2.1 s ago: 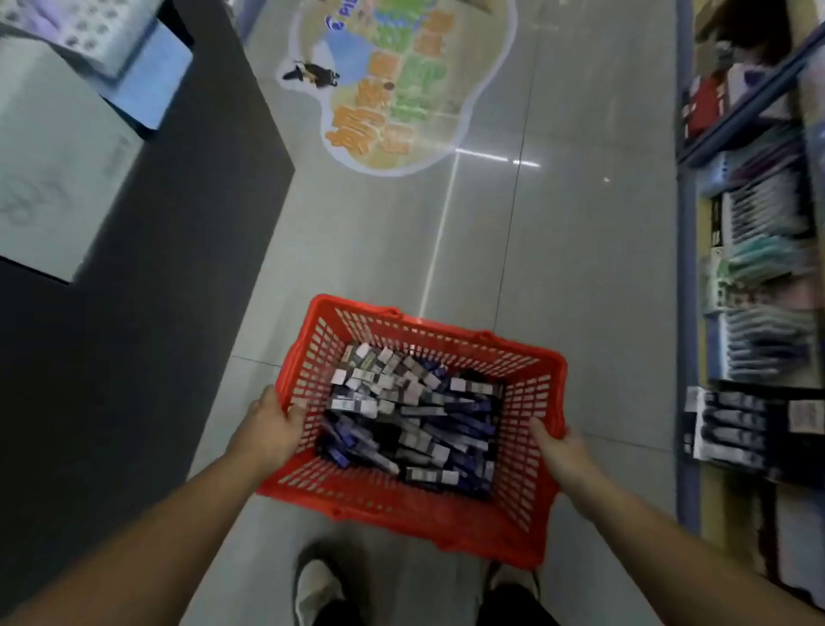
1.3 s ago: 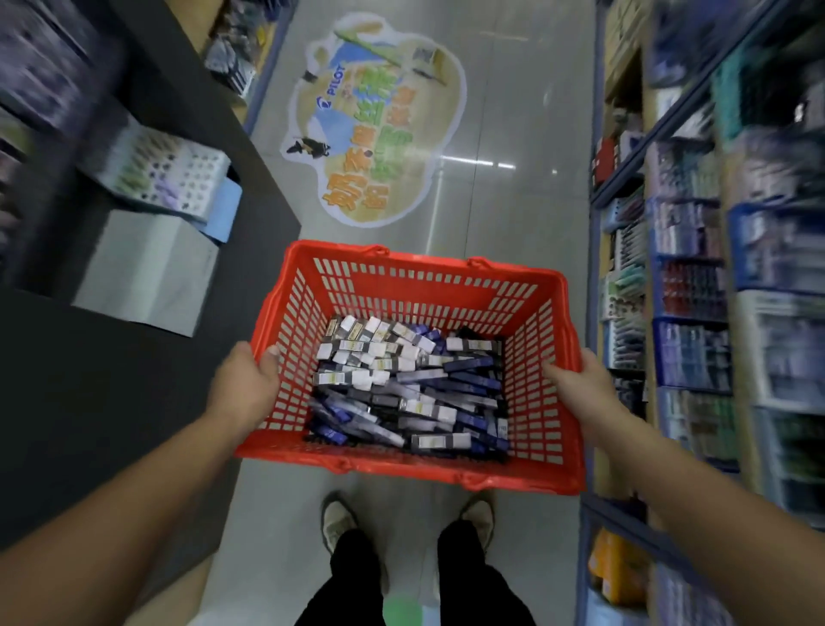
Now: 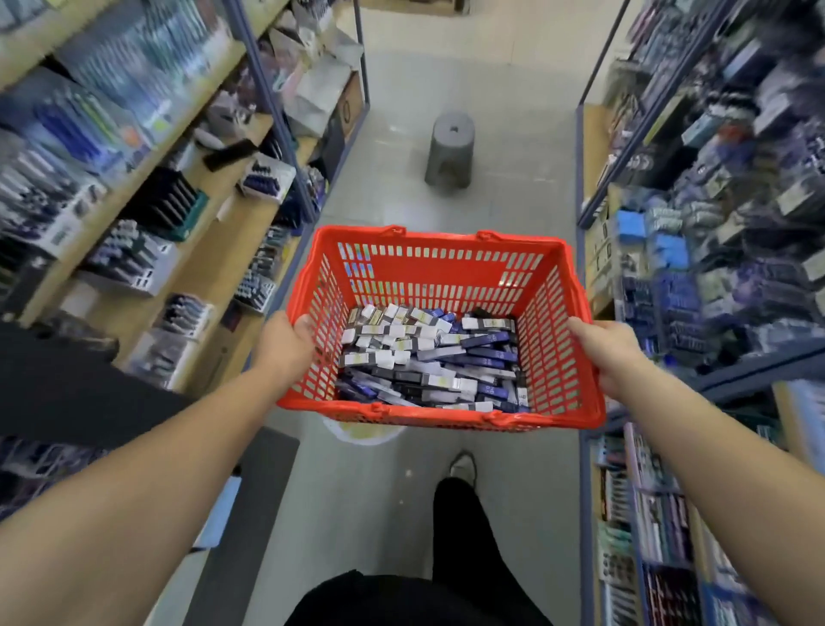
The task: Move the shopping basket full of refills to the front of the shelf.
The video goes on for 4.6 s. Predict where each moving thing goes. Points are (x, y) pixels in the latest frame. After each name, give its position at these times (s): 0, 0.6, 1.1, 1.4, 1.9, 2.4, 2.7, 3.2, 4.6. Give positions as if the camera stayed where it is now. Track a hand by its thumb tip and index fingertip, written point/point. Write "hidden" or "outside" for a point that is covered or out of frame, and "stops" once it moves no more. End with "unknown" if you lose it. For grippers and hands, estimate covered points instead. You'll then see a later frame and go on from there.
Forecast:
red shopping basket: (440, 330) (424, 162) (422, 78) (432, 42) outside outside outside (379, 24) (373, 155)
left hand: (303, 314)/(296, 329) (317, 150)/(310, 170) (333, 56)/(327, 75) (355, 24)/(349, 39) outside outside outside (354, 26)/(363, 46) (360, 169)/(373, 183)
right hand: (563, 322)/(565, 334) (511, 126)/(514, 134) (493, 43)/(496, 56) (498, 7)/(499, 16) outside outside outside outside (362, 121)/(372, 125)

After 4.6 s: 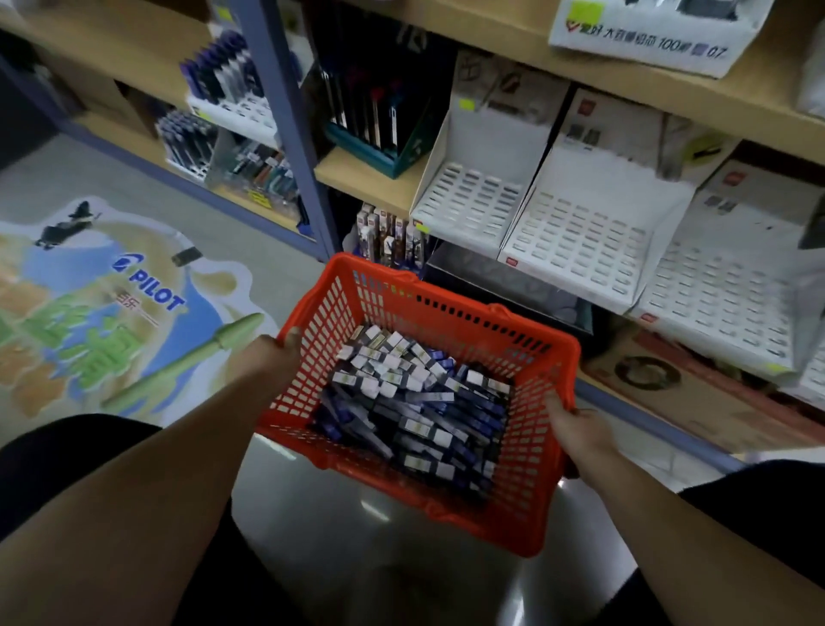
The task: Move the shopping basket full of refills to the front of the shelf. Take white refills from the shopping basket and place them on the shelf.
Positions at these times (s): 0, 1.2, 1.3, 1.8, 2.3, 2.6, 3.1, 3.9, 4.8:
red shopping basket: (419, 400) (450, 415) stops
large bunch of white-capped refill cases: hidden hidden hidden hidden (441, 388) (437, 388) (449, 383) (465, 400) (492, 402)
left hand: (296, 322)/(284, 364) (445, 366)/(443, 359) (449, 377)/(449, 361) (400, 388)/(416, 344) (420, 408)/(417, 365) (418, 411)/(413, 375) (444, 422)/(439, 383) (454, 423)/(447, 380) (439, 393)/(423, 407)
right hand: (546, 390)/(543, 427) (505, 411)/(522, 436) (497, 409)/(511, 430) (479, 391)/(487, 390) (445, 399)/(461, 378) (434, 404)/(461, 373) (445, 387)/(453, 377) (472, 429)/(469, 400) (486, 436)/(488, 424)

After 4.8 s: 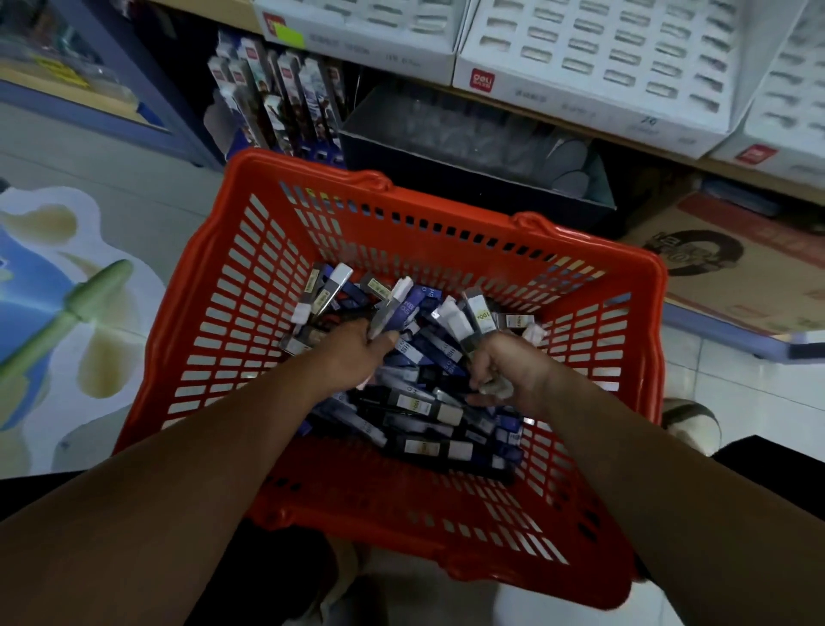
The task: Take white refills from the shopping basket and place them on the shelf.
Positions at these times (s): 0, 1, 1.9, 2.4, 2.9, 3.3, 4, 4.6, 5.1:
large bunch of white-capped refill cases: (474, 336) (479, 333) (491, 331) (479, 328) (455, 352) (466, 342) (451, 313) (464, 310) outside
small bunch of white-capped refill cases: (387, 316) (401, 334) (415, 337) (390, 314) (357, 346) (377, 314) (373, 294) (368, 292) (286, 14)
left hand: (398, 334)/(380, 354) (408, 355)/(403, 351) (401, 334)/(412, 318) (368, 314)/(384, 300) (351, 355)/(352, 324) (386, 329)/(371, 315) (383, 301)/(360, 287) (417, 313)/(405, 294) outside/(364, 54)
right hand: (471, 382)/(471, 367) (447, 345)/(457, 351) (454, 349)/(465, 337) (438, 351)/(464, 340) (424, 371)/(453, 360) (423, 360)/(455, 344) (419, 340)/(421, 328) (431, 366)/(428, 327) outside

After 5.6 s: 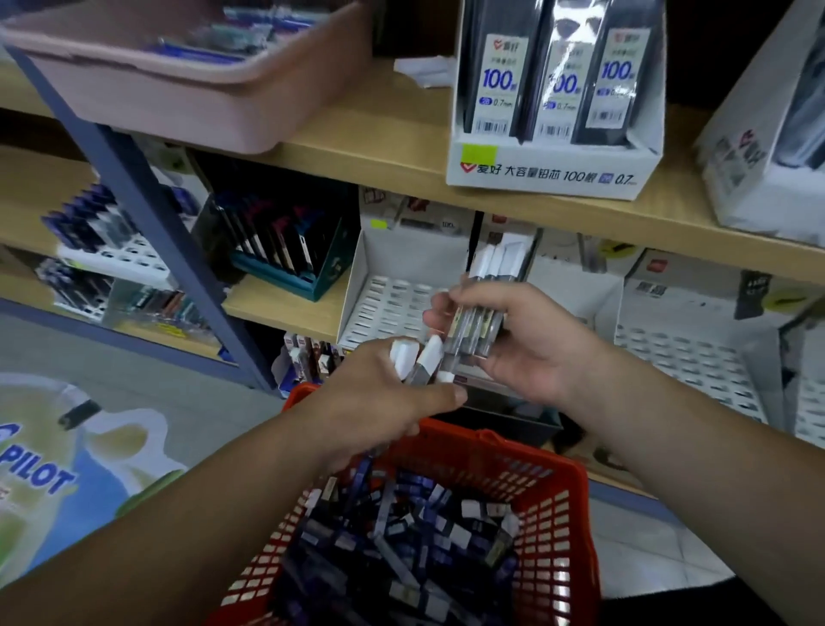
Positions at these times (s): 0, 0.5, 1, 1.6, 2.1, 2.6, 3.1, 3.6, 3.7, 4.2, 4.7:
large bunch of white-capped refill cases: (483, 299) (494, 297) (441, 326) (442, 298) (428, 266) (415, 233) (380, 233) (369, 228) (366, 236) (396, 248) (434, 259)
small bunch of white-capped refill cases: (412, 361) (358, 363) (334, 305) (350, 294) (328, 310) (325, 316) (319, 334) (319, 331) (318, 330) (312, 313) (324, 332)
white-capped refill case: (450, 361) (408, 367) (392, 328) (403, 341) (370, 302) (384, 267) (369, 279) (361, 274) (359, 276) (362, 263) (362, 263)
white-capped refill case: hidden hidden hidden hidden hidden hidden hidden hidden hidden (337, 300) (378, 301)
left hand: (466, 392)/(439, 392) (391, 382)/(384, 388) (388, 307)/(368, 327) (402, 313)/(383, 315) (358, 322)/(351, 328) (352, 325)/(341, 326) (343, 343)/(324, 326) (345, 338)/(322, 319) (344, 338)/(322, 329) (339, 319)/(335, 314) (362, 304)/(371, 311)
right hand: (450, 298)/(449, 293) (450, 320)/(461, 309) (408, 376)/(407, 353) (408, 331)/(410, 307) (390, 285)/(404, 266) (401, 255)/(406, 239) (384, 264)/(381, 239) (369, 258)/(365, 235) (361, 259)/(354, 230) (366, 276)/(374, 257) (393, 279)/(407, 261)

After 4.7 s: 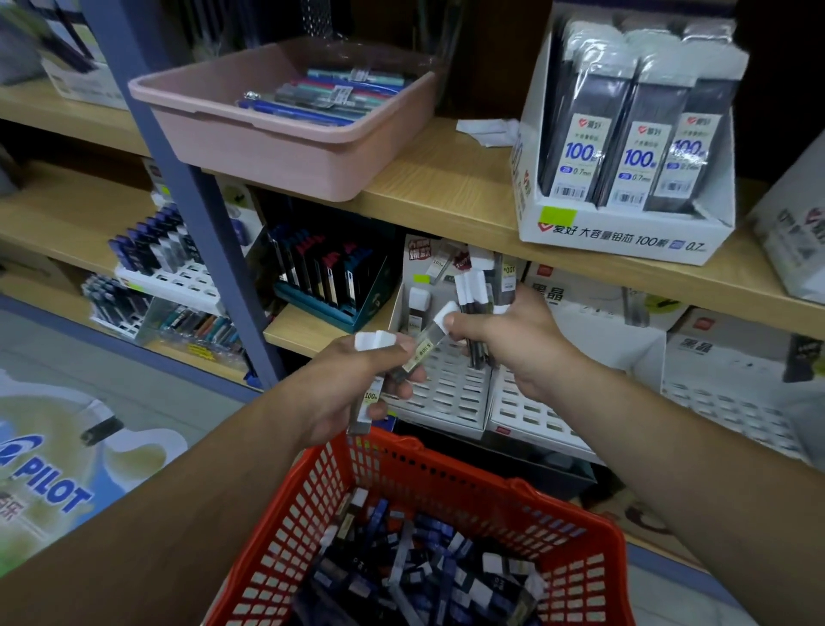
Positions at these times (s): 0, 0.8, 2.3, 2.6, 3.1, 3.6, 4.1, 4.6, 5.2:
large bunch of white-capped refill cases: (485, 303) (439, 279) (468, 319) (474, 303) (437, 290) (430, 284) (417, 278) (448, 328) (470, 368)
white-capped refill case: (427, 341) (409, 326) (411, 312) stops
white-capped refill case: hidden hidden (401, 377) (419, 347) (412, 337) (410, 339) (402, 330) (405, 323) (405, 323)
white-capped refill case: hidden hidden (363, 351) (370, 353) (360, 364) (358, 351) (351, 351) (361, 307) (376, 314)
left hand: (414, 343)/(419, 350) (393, 376)/(378, 371) (408, 347)/(416, 352) (401, 354)/(407, 355) (381, 382)/(378, 378) (370, 370)/(376, 356) (364, 326)/(368, 330) (374, 302)/(375, 320) (392, 327)/(389, 312)
right hand: (444, 321)/(457, 304) (421, 305)/(423, 289) (430, 339)/(445, 324) (438, 323)/(450, 308) (428, 314)/(430, 287) (421, 313)/(425, 293) (402, 308)/(404, 285) (417, 354)/(426, 336) (436, 392)/(441, 374)

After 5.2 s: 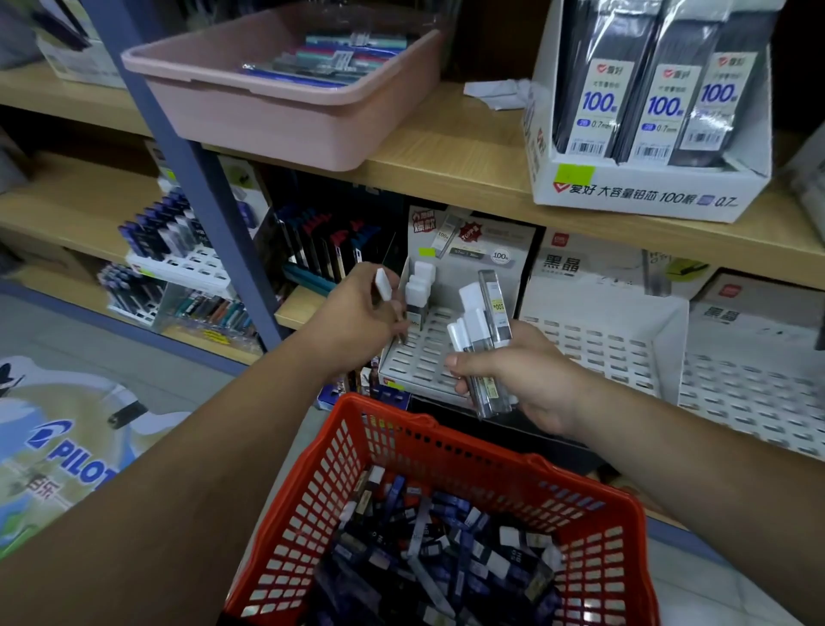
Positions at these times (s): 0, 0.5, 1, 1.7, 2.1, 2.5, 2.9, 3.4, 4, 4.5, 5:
large bunch of white-capped refill cases: (483, 343) (483, 347) (493, 343) (499, 328) (497, 326) (478, 334) (492, 341) (497, 336) (492, 348) (467, 343) (472, 343)
white-capped refill case: (385, 290) (406, 305) (415, 312) (415, 306) stops
white-capped refill case: hidden hidden hidden (485, 335) (453, 338) (391, 322) (407, 314) (421, 318) (414, 312) stops
white-capped refill case: hidden hidden hidden hidden hidden hidden hidden hidden (473, 352) (433, 355) (399, 313)
left hand: (402, 304)/(398, 288) (397, 307)/(404, 286) (404, 293)/(410, 282) (459, 334)/(441, 328) (445, 367)/(435, 364) (397, 328)/(406, 276) (408, 304)/(406, 300) (412, 312)/(433, 304) (387, 353)/(390, 309) (422, 322)/(427, 331) (394, 304)/(401, 296)
right hand: (448, 368)/(454, 350) (444, 360)/(450, 347) (454, 353)/(457, 344) (462, 329)/(465, 326) (450, 327)/(462, 323) (431, 332)/(442, 340) (454, 348)/(461, 343) (458, 329)/(465, 332) (456, 352)/(458, 345) (427, 351)/(421, 333) (433, 339)/(447, 341)

